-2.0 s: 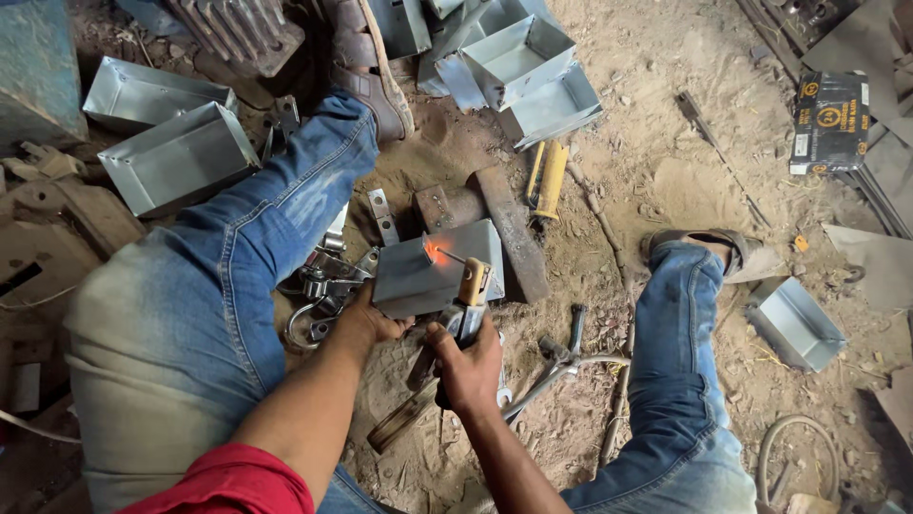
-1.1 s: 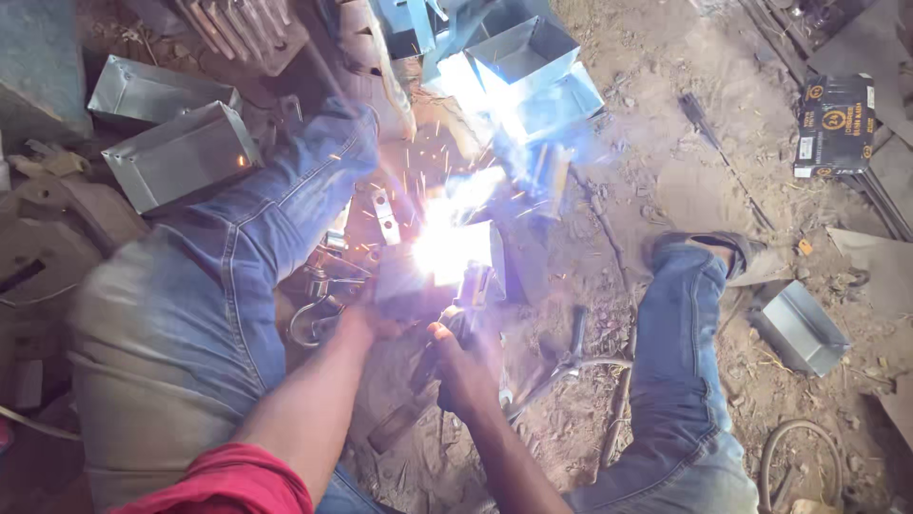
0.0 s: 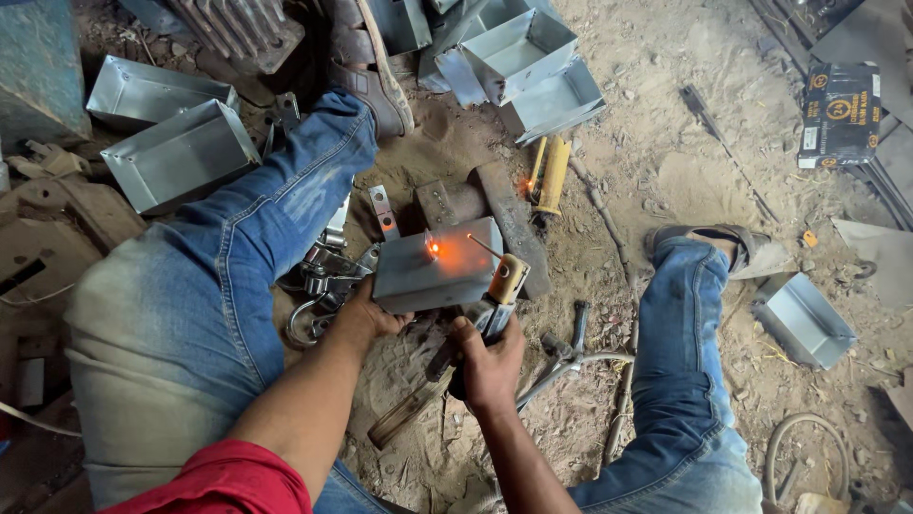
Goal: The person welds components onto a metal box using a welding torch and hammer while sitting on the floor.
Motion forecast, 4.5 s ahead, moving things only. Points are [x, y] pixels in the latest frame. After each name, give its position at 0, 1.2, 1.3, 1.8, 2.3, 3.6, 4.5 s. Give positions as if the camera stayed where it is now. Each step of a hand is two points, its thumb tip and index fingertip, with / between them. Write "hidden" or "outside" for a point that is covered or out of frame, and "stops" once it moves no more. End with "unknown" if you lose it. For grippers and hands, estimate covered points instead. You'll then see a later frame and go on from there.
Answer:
galvanized metal box with welded lug: [437, 267] [452, 266] [462, 259] [458, 257] [463, 258] stops
welding electrode holder with yellow jaws: [494, 307] [509, 314] [519, 312] [526, 319] [508, 306] [508, 310] [556, 315]
left hand: [395, 267]/[400, 274] [396, 247]/[415, 263] [401, 240]/[421, 257] [391, 246]/[421, 259] [393, 251]/[422, 262] [394, 249]/[425, 249] [393, 241]/[423, 250]
right hand: [460, 323]/[474, 317] [473, 324]/[490, 316] [486, 321]/[501, 315] [491, 326]/[511, 318] [476, 319]/[495, 311] [485, 313]/[505, 317] [519, 322]/[539, 321]

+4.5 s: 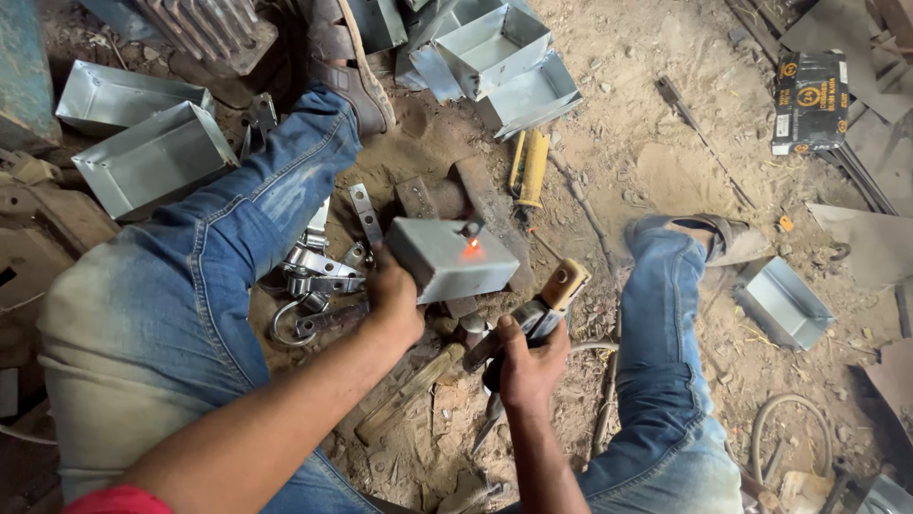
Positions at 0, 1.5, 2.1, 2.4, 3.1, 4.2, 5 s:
galvanized metal box with welded lug: [451, 258] [459, 244] [458, 242] [458, 243] [458, 245] [461, 244] [452, 239]
welding electrode holder with yellow jaws: [544, 313] [499, 320] [496, 321] [496, 321] [507, 323] [529, 319] [536, 314]
left hand: [375, 242]/[407, 250] [409, 223]/[404, 248] [404, 224]/[408, 240] [406, 225]/[407, 242] [403, 223]/[402, 246] [404, 224]/[403, 245] [390, 212]/[397, 243]
right hand: [505, 321]/[526, 320] [468, 335]/[488, 326] [463, 333]/[483, 326] [464, 333]/[480, 324] [471, 334]/[489, 325] [493, 325]/[512, 324] [502, 322]/[519, 317]

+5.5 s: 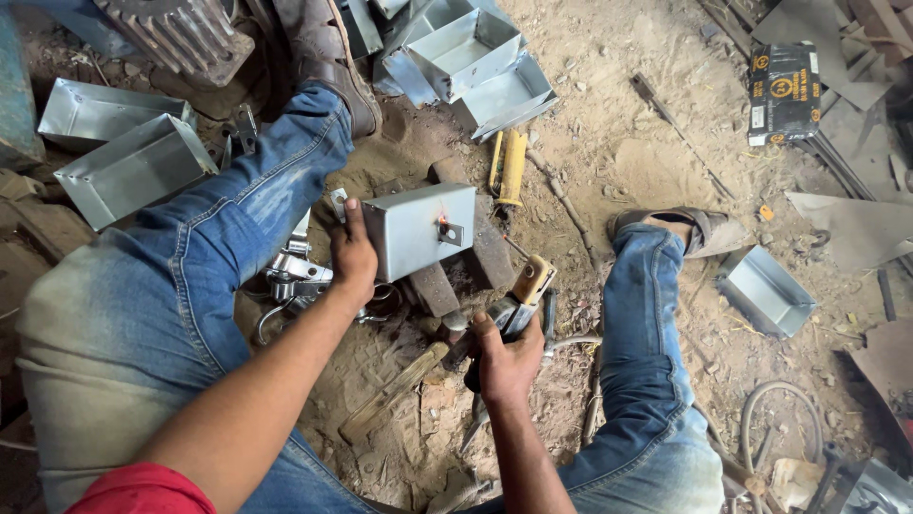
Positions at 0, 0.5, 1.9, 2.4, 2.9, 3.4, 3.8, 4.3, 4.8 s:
galvanized metal box with welded lug: [419, 231] [436, 226] [442, 238] stops
welding electrode holder with yellow jaws: [516, 307] [517, 306] [478, 300] [477, 299] [479, 301] [480, 302] [476, 303] [476, 301] [515, 299]
left hand: [353, 205]/[362, 223] [365, 200]/[385, 217] [460, 338]/[445, 339] [455, 336]/[445, 344] [456, 338]/[444, 340] [457, 337]/[444, 340] [452, 336]/[448, 320] [454, 336]/[452, 321] [467, 352]/[460, 331]
right hand: [482, 318]/[499, 315] [483, 317]/[500, 317] [457, 316]/[481, 306] [454, 314]/[479, 304] [453, 318]/[477, 308] [457, 317]/[478, 308] [455, 315]/[471, 299] [448, 319]/[465, 307] [483, 300]/[503, 294]

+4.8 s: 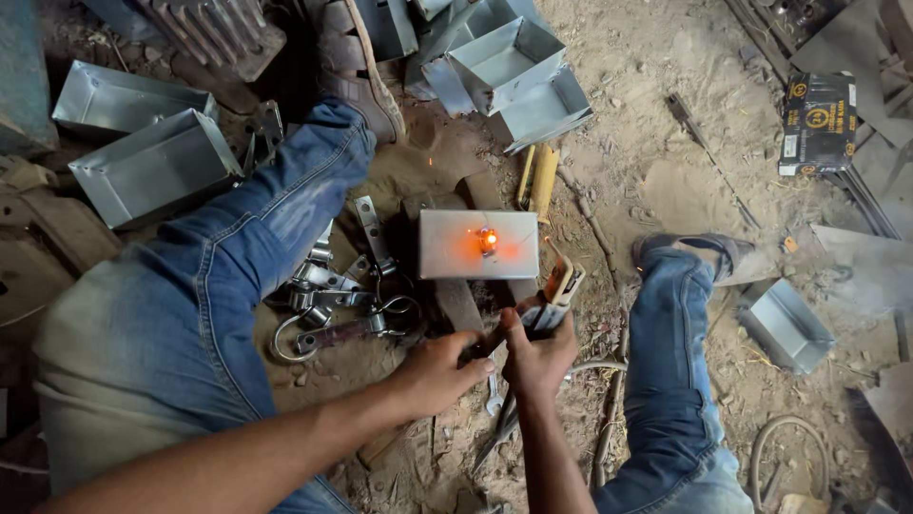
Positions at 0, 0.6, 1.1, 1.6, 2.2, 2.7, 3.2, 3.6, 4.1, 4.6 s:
welding electrode holder with yellow jaws: [542, 314] [538, 331] [534, 364] [538, 371] [518, 375] [510, 383] [513, 393] [514, 391] [513, 392] [505, 390]
small metal bracket with a hole: hidden hidden hidden hidden hidden [10, 420] [10, 420] [16, 413] [24, 405] [31, 397]
left hand: [490, 364]/[482, 342] [487, 380]/[487, 364] [487, 422]/[484, 392] [369, 307]/[368, 298] [369, 386]/[374, 354] outside outside [15, 435]/[18, 404] [38, 417]/[25, 400] [57, 387]/[66, 379]
right hand: [509, 313]/[529, 309] [510, 333]/[525, 333] [498, 376]/[517, 367] [512, 373]/[518, 380] [487, 374]/[494, 377] [479, 387]/[487, 390] [484, 396]/[490, 397] [478, 398]/[488, 400] [478, 399]/[489, 400] [469, 399]/[481, 402]

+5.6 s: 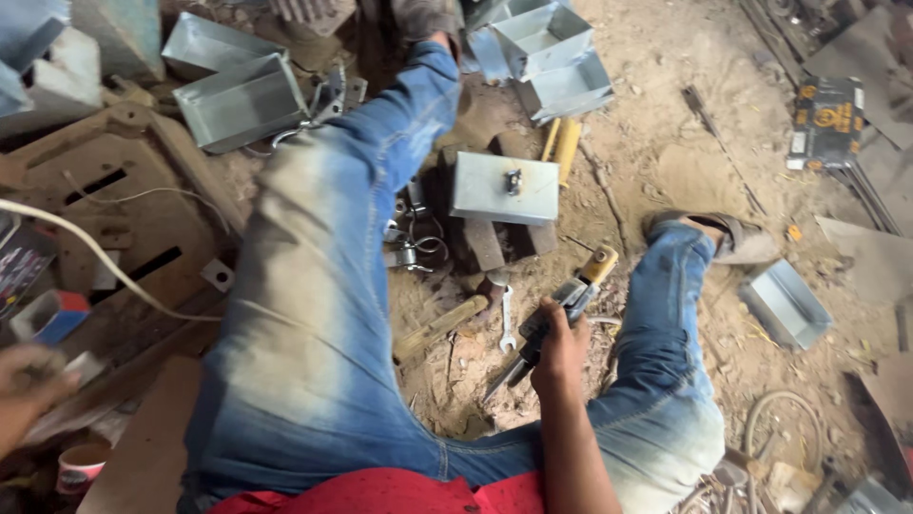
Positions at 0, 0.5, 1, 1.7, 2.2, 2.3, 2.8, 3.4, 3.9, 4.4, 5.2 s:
welding electrode holder with yellow jaws: [572, 297] [554, 316] [557, 314] [548, 312] [550, 315] [552, 316] [552, 316] [592, 311] [598, 283] [592, 275] [549, 274]
small metal bracket with a hole: [83, 368] [310, 410] [516, 256] [486, 247] [482, 251] [484, 248] [479, 242] [486, 234] [477, 241] [473, 233] [482, 214]
left hand: [103, 339]/[78, 334] [223, 446]/[300, 376] [514, 257]/[513, 247] [488, 245]/[489, 237] [486, 259]/[482, 236] [487, 259]/[484, 242] [483, 258]/[478, 242] [488, 251]/[484, 248] [480, 252]/[469, 248] [472, 238]/[471, 238] [480, 229]/[467, 224]
right hand: [548, 302]/[552, 305] [533, 310]/[534, 318] [541, 304]/[537, 314] [531, 317]/[542, 330] [530, 324]/[532, 335] [531, 324]/[533, 335] [533, 317]/[535, 332] [594, 291]/[588, 297] [575, 276]/[589, 279] [576, 276]/[584, 277] [527, 281]/[552, 270]

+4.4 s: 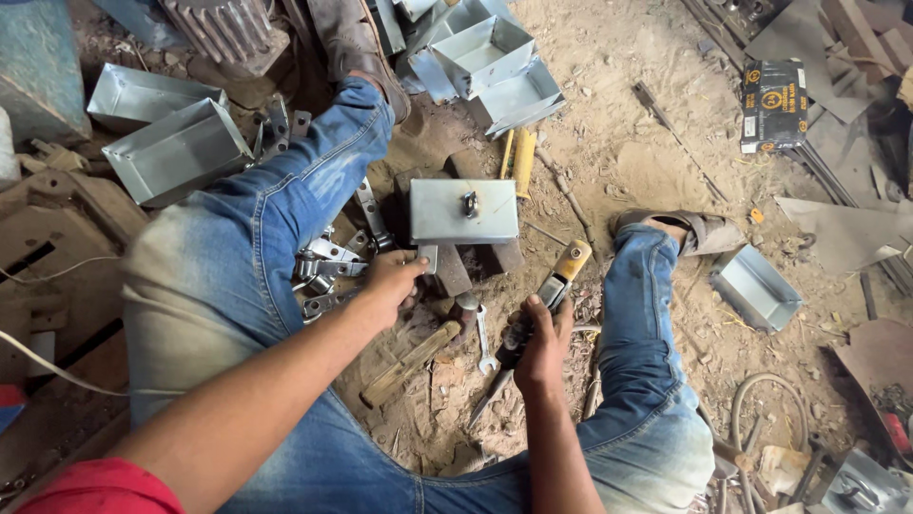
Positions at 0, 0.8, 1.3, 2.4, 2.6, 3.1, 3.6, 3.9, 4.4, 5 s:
welding electrode holder with yellow jaws: [548, 296] [505, 299] [472, 270] [464, 268] stops
small metal bracket with a hole: [427, 258] [434, 238] stops
left hand: [427, 264]/[427, 263] [433, 254]/[420, 249] stops
right hand: [531, 299]/[541, 297] [480, 310]/[510, 292] [451, 281]/[484, 263] [444, 278]/[475, 262] stops

